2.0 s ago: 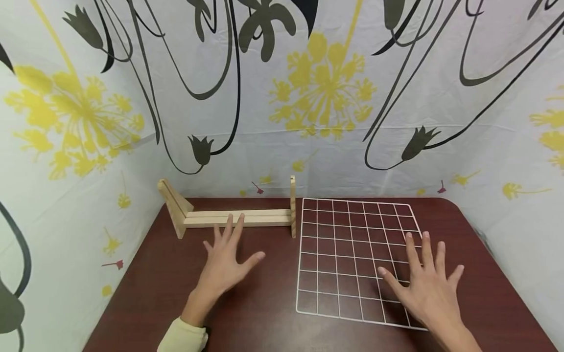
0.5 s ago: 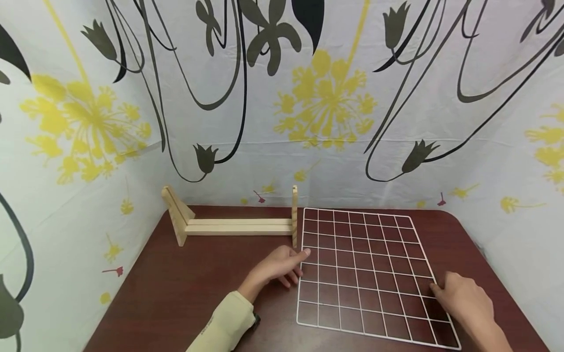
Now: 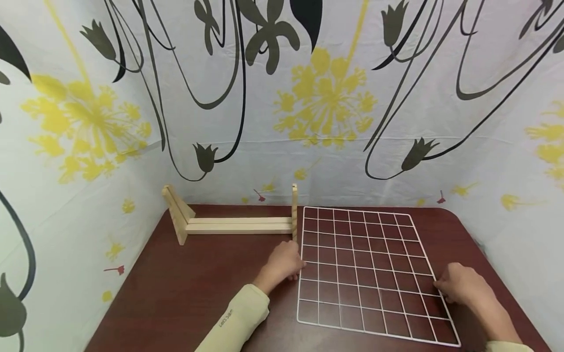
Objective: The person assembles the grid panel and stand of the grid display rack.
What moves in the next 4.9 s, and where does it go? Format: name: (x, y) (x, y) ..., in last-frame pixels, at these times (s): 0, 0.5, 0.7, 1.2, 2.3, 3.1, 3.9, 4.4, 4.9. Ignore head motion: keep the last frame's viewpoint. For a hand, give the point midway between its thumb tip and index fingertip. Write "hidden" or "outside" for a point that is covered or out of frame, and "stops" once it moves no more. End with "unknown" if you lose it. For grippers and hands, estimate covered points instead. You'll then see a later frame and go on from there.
white wire grid panel: (365, 269) (366, 269) (367, 269) (364, 267) (367, 230) (322, 210) (314, 210) (318, 205) (325, 207)
left hand: (308, 267) (306, 268) (306, 269) (302, 261) (292, 218) (247, 210) (240, 213) (244, 210) (245, 211)

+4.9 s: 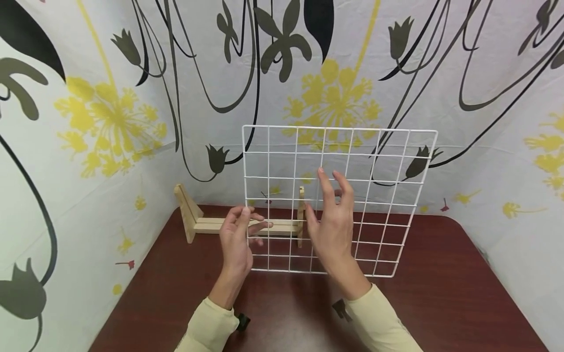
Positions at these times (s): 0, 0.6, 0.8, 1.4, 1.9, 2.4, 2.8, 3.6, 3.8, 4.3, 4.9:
white wire grid panel: (332, 207) (338, 205) (342, 204) (343, 204) (340, 205) (344, 208) (343, 211) (345, 216) (344, 217) (346, 205) (346, 156)
wooden rack stand: (248, 226) (248, 226) (248, 226) (248, 226) (248, 226) (253, 225) (268, 226) (306, 225) (313, 224) stops
left hand: (256, 209) (258, 211) (248, 207) (181, 195) (188, 205) (195, 207) (211, 208) (254, 207) (261, 207) stops
right hand: (318, 187) (324, 186) (327, 186) (329, 186) (328, 189) (331, 192) (331, 196) (332, 200) (332, 201) (333, 190) (333, 139)

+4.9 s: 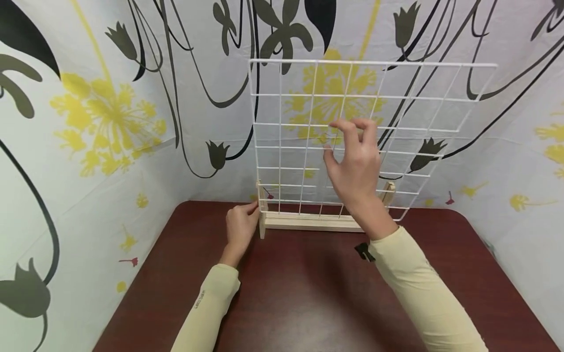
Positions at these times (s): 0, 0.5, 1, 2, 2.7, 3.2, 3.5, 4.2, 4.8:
white wire grid panel: (349, 151) (344, 125) (345, 124) (335, 127) (335, 135) (336, 134) (334, 138) (334, 141) (330, 143)
left hand: (265, 203) (266, 202) (266, 203) (266, 204) (267, 204) (258, 171) (265, 145) stops
right hand: (336, 133) (328, 105) (332, 104) (322, 108) (320, 118) (322, 118) (321, 122) (330, 135) (419, 137)

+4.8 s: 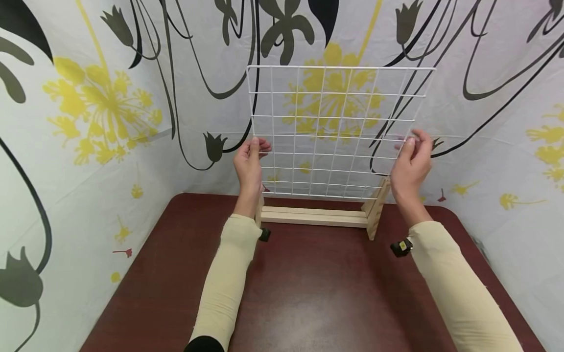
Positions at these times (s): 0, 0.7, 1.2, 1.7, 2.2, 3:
white wire grid panel: (329, 138) (326, 142) (327, 154) (326, 163) (325, 167) (322, 166)
left hand: (265, 138) (262, 140) (264, 149) (263, 161) stops
right hand: (417, 134) (399, 150) (397, 160) (394, 169) (393, 174) (389, 171)

